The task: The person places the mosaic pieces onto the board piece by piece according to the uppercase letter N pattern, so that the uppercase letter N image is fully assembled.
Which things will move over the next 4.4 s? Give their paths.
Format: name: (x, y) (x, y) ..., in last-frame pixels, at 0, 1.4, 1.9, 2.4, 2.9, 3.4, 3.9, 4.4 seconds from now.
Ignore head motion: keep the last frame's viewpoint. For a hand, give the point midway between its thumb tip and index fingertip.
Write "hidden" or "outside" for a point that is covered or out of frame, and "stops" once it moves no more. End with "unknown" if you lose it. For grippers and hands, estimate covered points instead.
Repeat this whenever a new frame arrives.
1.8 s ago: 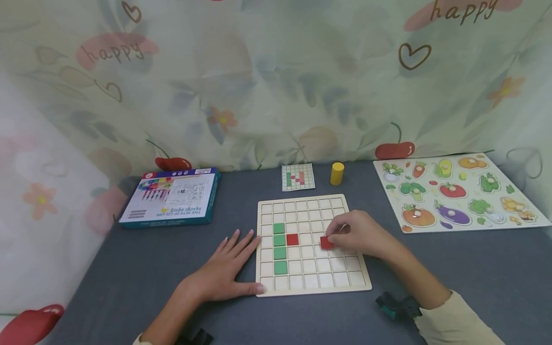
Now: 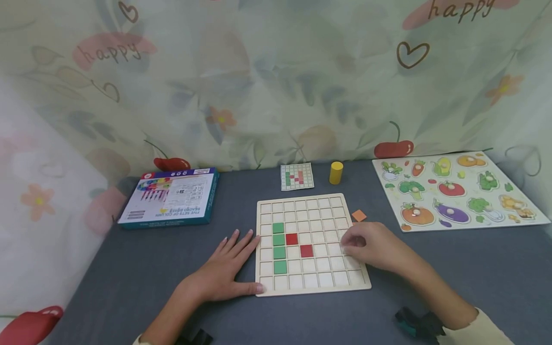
red square mosaic tile: hidden (380, 252) (378, 253) (364, 254) (339, 257) (325, 262) stops
right hand: (341, 245) (377, 249) (376, 247) (361, 248) (338, 250) (325, 254) (323, 257) (356, 234)

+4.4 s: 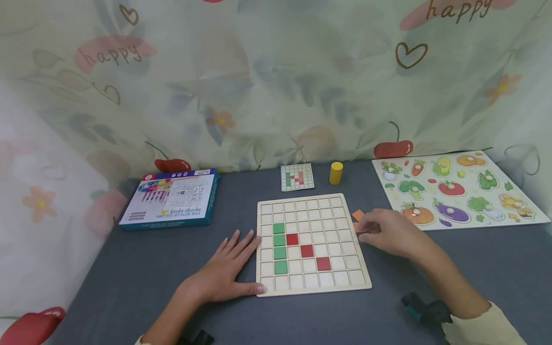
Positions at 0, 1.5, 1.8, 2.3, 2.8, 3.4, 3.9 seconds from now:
orange square mosaic tile: hidden (369, 238) (368, 238) (361, 237) (341, 239) (323, 248) (321, 251)
right hand: (357, 234) (363, 234) (363, 233) (358, 232) (339, 233) (322, 241) (319, 243)

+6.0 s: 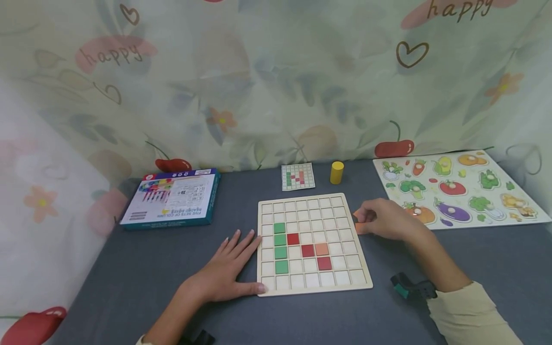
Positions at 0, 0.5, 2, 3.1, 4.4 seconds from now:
orange square mosaic tile: (361, 228) (361, 226) (320, 236) stops
right hand: (356, 224) (356, 220) (319, 231) (353, 211) (346, 210)

